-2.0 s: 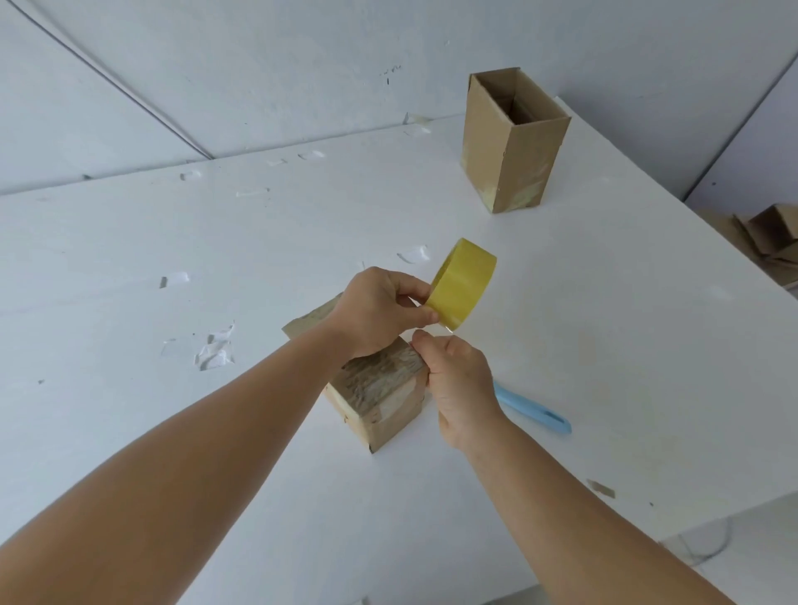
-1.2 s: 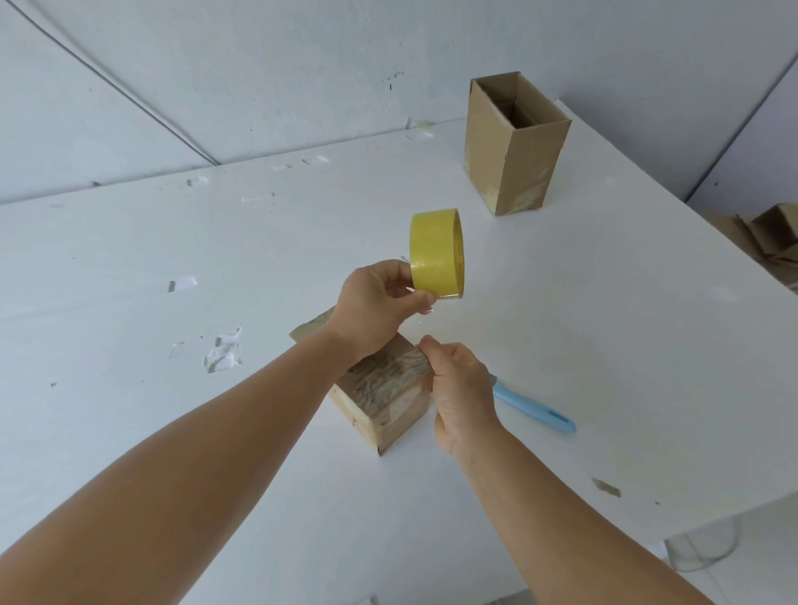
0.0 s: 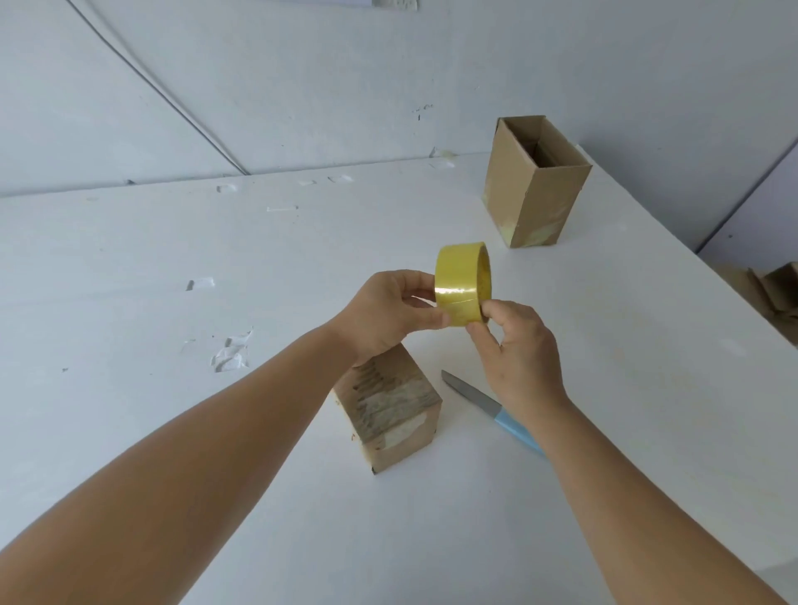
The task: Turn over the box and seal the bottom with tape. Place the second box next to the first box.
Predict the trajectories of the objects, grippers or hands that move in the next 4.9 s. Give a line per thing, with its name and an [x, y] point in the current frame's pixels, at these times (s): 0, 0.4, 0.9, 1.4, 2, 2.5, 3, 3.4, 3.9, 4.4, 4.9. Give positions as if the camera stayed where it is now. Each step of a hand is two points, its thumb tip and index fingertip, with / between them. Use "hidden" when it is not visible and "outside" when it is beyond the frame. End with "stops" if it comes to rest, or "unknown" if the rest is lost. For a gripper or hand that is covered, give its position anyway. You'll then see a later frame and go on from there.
small brown cardboard box: [389, 405] [389, 405] [390, 396] [382, 396] [382, 386] [367, 285] [378, 263] [456, 219] [476, 217] [483, 204] [482, 205]
yellow tape roll: [463, 284] [485, 290] [525, 345] [534, 366] stops
left hand: [449, 320]/[455, 295] [460, 301]/[457, 291] [431, 397]/[421, 353] [403, 424]/[369, 354] [354, 355]/[350, 334] [361, 308]/[331, 285] [341, 317]/[349, 267] [415, 262]/[436, 229] [457, 251]/[467, 250] [462, 234]/[467, 231] [448, 275]/[440, 252]
right hand: [470, 318]/[474, 319] [483, 316]/[483, 325] [526, 364]/[521, 362] [399, 412]/[406, 338] [393, 335]/[393, 315] [379, 299]/[412, 277] [406, 296]/[406, 248] [477, 257]/[481, 224] [502, 258]/[501, 234] [498, 252]/[508, 225] [472, 276]/[478, 248]

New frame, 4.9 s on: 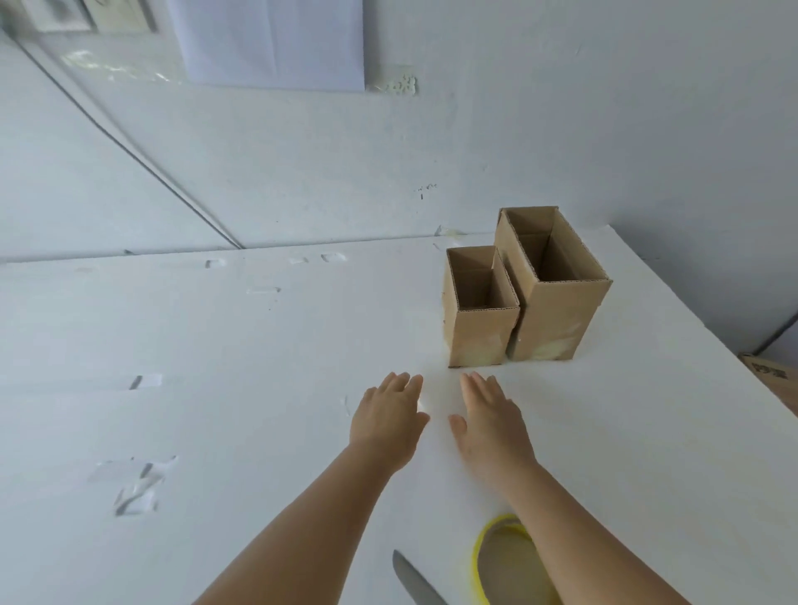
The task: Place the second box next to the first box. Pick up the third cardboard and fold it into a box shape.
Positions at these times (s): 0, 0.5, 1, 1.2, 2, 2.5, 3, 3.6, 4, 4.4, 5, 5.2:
left hand: [424, 401]/[418, 368] [131, 595]/[130, 527] outside outside outside outside outside outside outside outside outside/[180, 597] outside/[199, 534]
right hand: [453, 406]/[466, 367] [170, 580]/[206, 493] outside outside outside outside outside outside outside outside outside outside

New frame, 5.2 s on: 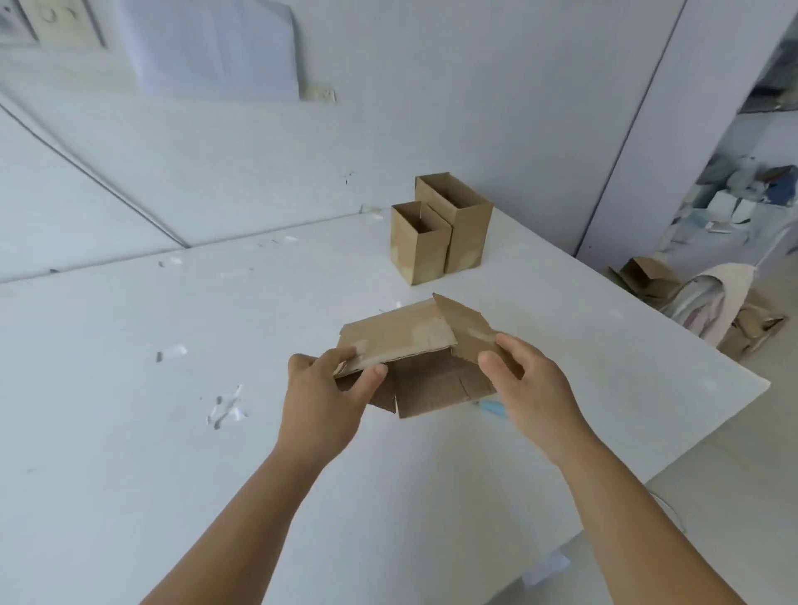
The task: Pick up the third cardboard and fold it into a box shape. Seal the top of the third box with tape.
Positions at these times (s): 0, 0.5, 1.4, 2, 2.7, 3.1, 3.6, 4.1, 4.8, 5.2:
yellow tape roll: [503, 357] [503, 357] [503, 357] [503, 357] [503, 357] [499, 361] [455, 288] [411, 306] [397, 312] [388, 315]
medium brown folding cardboard box: [419, 355] [401, 322] [391, 383] [385, 385] [390, 388] [385, 390] [385, 389] [378, 397] stops
left hand: [377, 363]/[353, 339] [369, 338]/[342, 327] [376, 392]/[376, 377] [370, 374]/[349, 321] [415, 378]/[397, 336] [416, 377]/[395, 334] [404, 367]/[389, 329] [387, 349]/[359, 321] [354, 343]/[359, 349] [357, 340]/[357, 353]
right hand: [482, 353]/[484, 334] [480, 312]/[463, 286] [449, 359]/[436, 354] [419, 346]/[402, 306] [463, 349]/[451, 329] [515, 380]/[486, 374] [476, 310]/[457, 298] [422, 343]/[411, 329] [402, 355]/[393, 347] [398, 318]/[401, 283]

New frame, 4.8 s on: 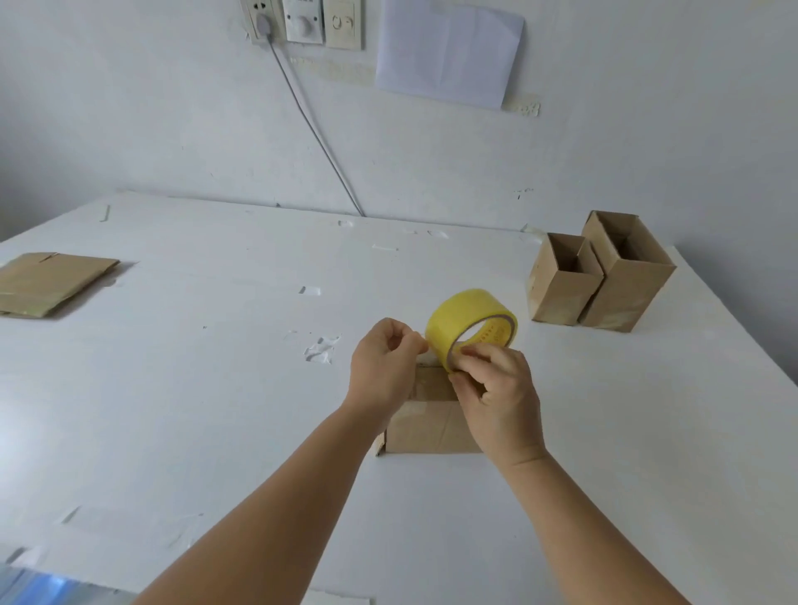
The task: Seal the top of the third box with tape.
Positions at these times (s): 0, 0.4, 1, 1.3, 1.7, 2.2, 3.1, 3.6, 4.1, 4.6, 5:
yellow tape roll: [471, 331] [464, 330] [449, 333] [437, 337] [417, 338] [419, 340] [418, 343] [481, 335] [537, 341] [541, 364] [535, 372]
medium brown folding cardboard box: [431, 408] [431, 408] [431, 408] [431, 408] [431, 408] [431, 408] [428, 402] [434, 395] [436, 392] [439, 391] [442, 388]
left hand: [417, 340]/[417, 347] [419, 339]/[414, 350] [398, 339]/[389, 345] [374, 340]/[368, 350] [361, 357]/[354, 365] [361, 367]/[355, 381] [426, 400]/[402, 364] [425, 401]/[400, 327] [427, 402]/[408, 331] [427, 401]/[410, 331] [437, 392]/[411, 322]
right hand: [460, 374]/[452, 362] [475, 339]/[496, 306] [475, 344]/[485, 306] [463, 342]/[465, 314] [443, 339]/[448, 327] [445, 333]/[451, 314] [443, 336]/[448, 324] [480, 339]/[487, 306] [509, 311]/[514, 315] [511, 340]/[518, 343] [506, 348]/[513, 352]

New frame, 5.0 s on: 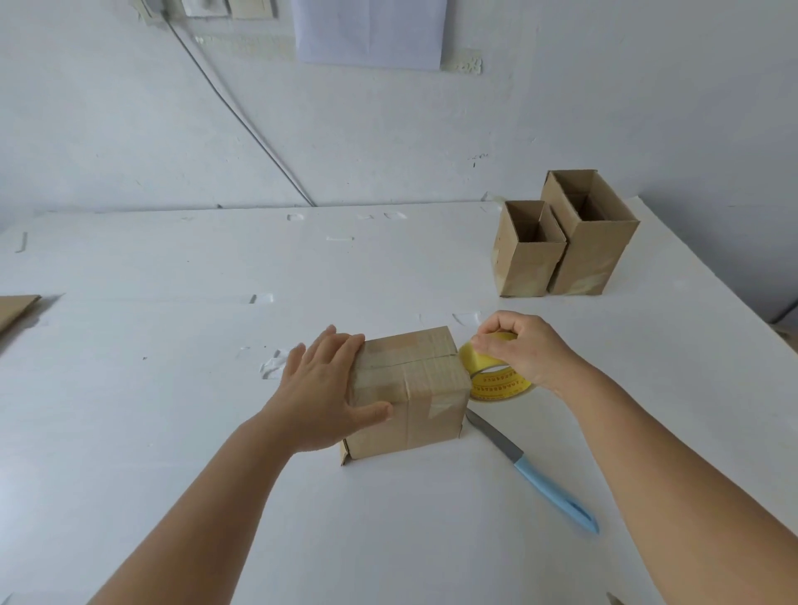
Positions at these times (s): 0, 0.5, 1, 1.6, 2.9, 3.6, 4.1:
yellow tape roll: [496, 368] [495, 369] [479, 396] [508, 400] [518, 378] [508, 385] [510, 386]
knife with light blue handle: [525, 465] [525, 465] [525, 465] [525, 465] [525, 465] [522, 470] [545, 467]
medium brown folding cardboard box: [405, 393] [401, 385] [380, 423] [385, 426] [389, 434] stops
left hand: [395, 404]/[362, 326] [474, 402]/[450, 309] [470, 429]/[439, 335] [477, 413]/[458, 346] [495, 379]/[498, 374] [494, 377]/[494, 377] [495, 382]/[500, 382]
right hand: [468, 339]/[476, 343] [471, 331]/[473, 345] [470, 349]/[462, 368] [488, 371]/[494, 380] [529, 386]/[563, 362] [533, 466]/[512, 437] [551, 456]/[514, 404]

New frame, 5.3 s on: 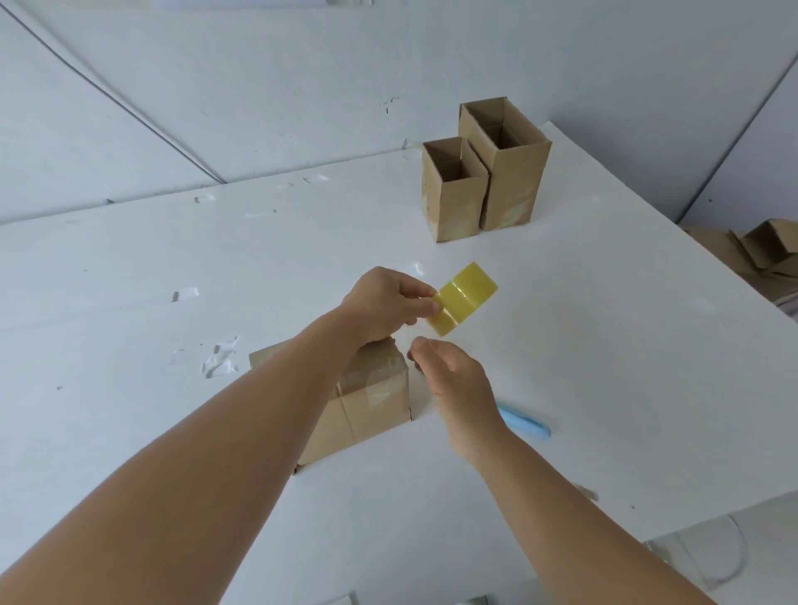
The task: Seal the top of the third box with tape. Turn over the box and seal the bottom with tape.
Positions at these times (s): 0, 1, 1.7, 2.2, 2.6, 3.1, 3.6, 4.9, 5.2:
yellow tape roll: [460, 298] [435, 252] [412, 218] [453, 275] [442, 306] [439, 300] [437, 304] [386, 274] [385, 278]
medium brown folding cardboard box: [349, 399] [351, 395] [345, 394] [345, 394] [345, 394] [333, 398] [358, 410] [349, 416] [349, 416]
left hand: [444, 306]/[440, 302] [418, 272]/[419, 267] [395, 242]/[399, 239] [432, 306]/[440, 284] [412, 324]/[426, 302] [360, 387]/[337, 297] [394, 369]/[318, 368] [321, 285]/[327, 299] [329, 285]/[321, 298]
right hand: [415, 342]/[405, 347] [395, 336]/[403, 365] [387, 336]/[398, 322] [455, 308]/[453, 314] [421, 304]/[440, 327] [428, 304]/[433, 312] [426, 306]/[430, 314] [392, 259]/[397, 247] [429, 258]/[405, 256]

